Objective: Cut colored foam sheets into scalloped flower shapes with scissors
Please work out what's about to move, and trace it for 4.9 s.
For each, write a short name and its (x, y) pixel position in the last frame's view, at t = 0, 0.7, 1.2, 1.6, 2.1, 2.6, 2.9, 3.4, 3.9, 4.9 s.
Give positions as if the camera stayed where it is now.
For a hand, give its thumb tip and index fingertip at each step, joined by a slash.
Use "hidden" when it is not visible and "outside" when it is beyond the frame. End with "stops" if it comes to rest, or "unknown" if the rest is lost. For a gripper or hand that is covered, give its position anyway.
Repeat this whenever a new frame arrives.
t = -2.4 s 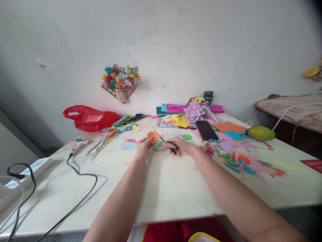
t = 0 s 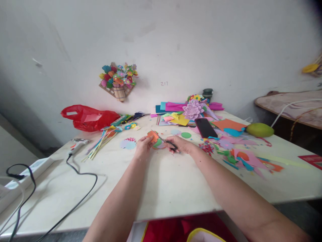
orange foam flower: (153, 136) (153, 137) (153, 137) (156, 138) (158, 138) (158, 139) (157, 138) (161, 142) (164, 146) (154, 138)
black-handled scissors: (166, 141) (166, 141) (166, 141) (165, 139) (164, 139) (165, 140) (165, 140) (171, 134) (169, 137) (165, 138)
left hand: (154, 136)/(152, 136) (153, 137)/(152, 136) (154, 137)/(151, 137) (156, 139)/(154, 140) (157, 139)/(155, 140) (157, 139)/(155, 140) (156, 139)/(155, 140) (160, 142)/(157, 143) (163, 147)/(162, 147) (154, 138)/(152, 138)
right hand: (163, 145)/(167, 147) (164, 146)/(167, 147) (164, 146)/(165, 146) (163, 144)/(165, 145) (161, 145)/(164, 145) (160, 146)/(164, 144) (160, 146)/(165, 145) (165, 139)/(168, 136) (166, 142)/(165, 136) (162, 142)/(166, 145)

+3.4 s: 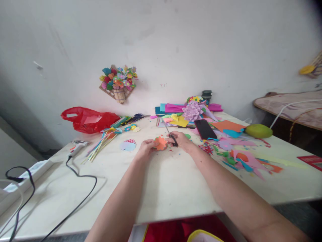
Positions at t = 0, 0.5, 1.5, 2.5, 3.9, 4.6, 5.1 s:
orange foam flower: (160, 143) (164, 148) (153, 140) stops
black-handled scissors: (171, 135) (169, 139) (165, 140) (165, 143) stops
left hand: (160, 144)/(157, 145) (163, 149)/(161, 148) (154, 139)/(152, 140) stops
right hand: (165, 140)/(167, 137) (165, 144)/(164, 138) (161, 144)/(166, 146) (162, 148)/(166, 149) stops

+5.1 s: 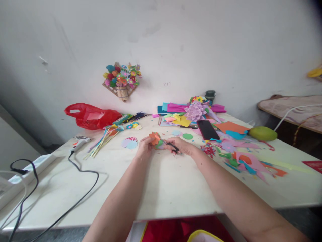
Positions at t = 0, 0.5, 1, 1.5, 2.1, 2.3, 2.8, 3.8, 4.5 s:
black-handled scissors: (167, 143) (167, 143) (167, 143) (167, 143) (166, 140) (166, 140) (167, 139) (172, 135) (168, 137)
right hand: (163, 145)/(169, 148) (163, 146)/(168, 149) (164, 148)/(168, 149) (165, 146)/(167, 148) (163, 146)/(167, 146) (163, 145)/(167, 146) (163, 143)/(167, 145) (165, 139)/(168, 135) (165, 142)/(168, 143)

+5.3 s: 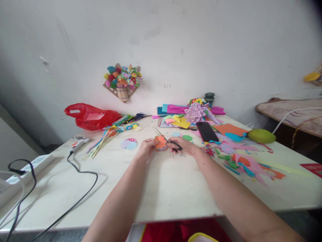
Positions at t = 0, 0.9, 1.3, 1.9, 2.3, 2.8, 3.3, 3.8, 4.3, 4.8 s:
black-handled scissors: (168, 141) (168, 142) (169, 143) (170, 143) (169, 143) (168, 142) (166, 142) (166, 141) (166, 142) (173, 134)
right hand: (166, 146)/(169, 148) (167, 147)/(169, 149) (168, 148)/(171, 149) (170, 150)/(169, 149) (169, 149)/(170, 149) (166, 146)/(168, 148) (163, 145)/(166, 147) (161, 145)/(165, 147) (161, 147)/(164, 146) (167, 139)/(169, 136)

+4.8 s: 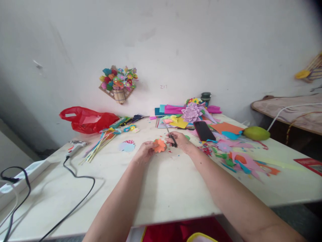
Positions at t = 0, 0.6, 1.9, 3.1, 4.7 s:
orange foam flower: (159, 146) (160, 147) (153, 141) stops
black-handled scissors: (170, 135) (168, 139) (166, 144) stops
left hand: (158, 146)/(155, 147) (161, 146)/(160, 146) (154, 141)/(151, 141) stops
right hand: (165, 140)/(167, 137) (165, 144)/(164, 138) (164, 149)/(169, 151) stops

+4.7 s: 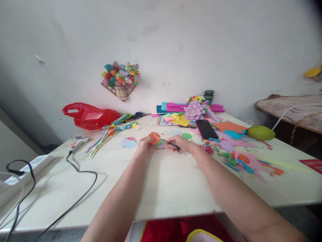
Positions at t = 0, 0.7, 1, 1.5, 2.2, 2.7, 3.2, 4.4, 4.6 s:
orange foam flower: (154, 138) (154, 138) (154, 138) (155, 138) (157, 137) (157, 136) (157, 136) (157, 137) (161, 140)
black-handled scissors: (168, 142) (167, 142) (167, 142) (167, 141) (165, 139) (164, 138) (164, 138) (168, 137) (171, 133)
right hand: (166, 146)/(170, 148) (167, 147)/(168, 148) (167, 146)/(167, 148) (166, 147)/(166, 146) (163, 142)/(164, 143) (161, 140)/(165, 144) (159, 140)/(163, 144) (161, 140)/(165, 138) (165, 136)/(168, 132)

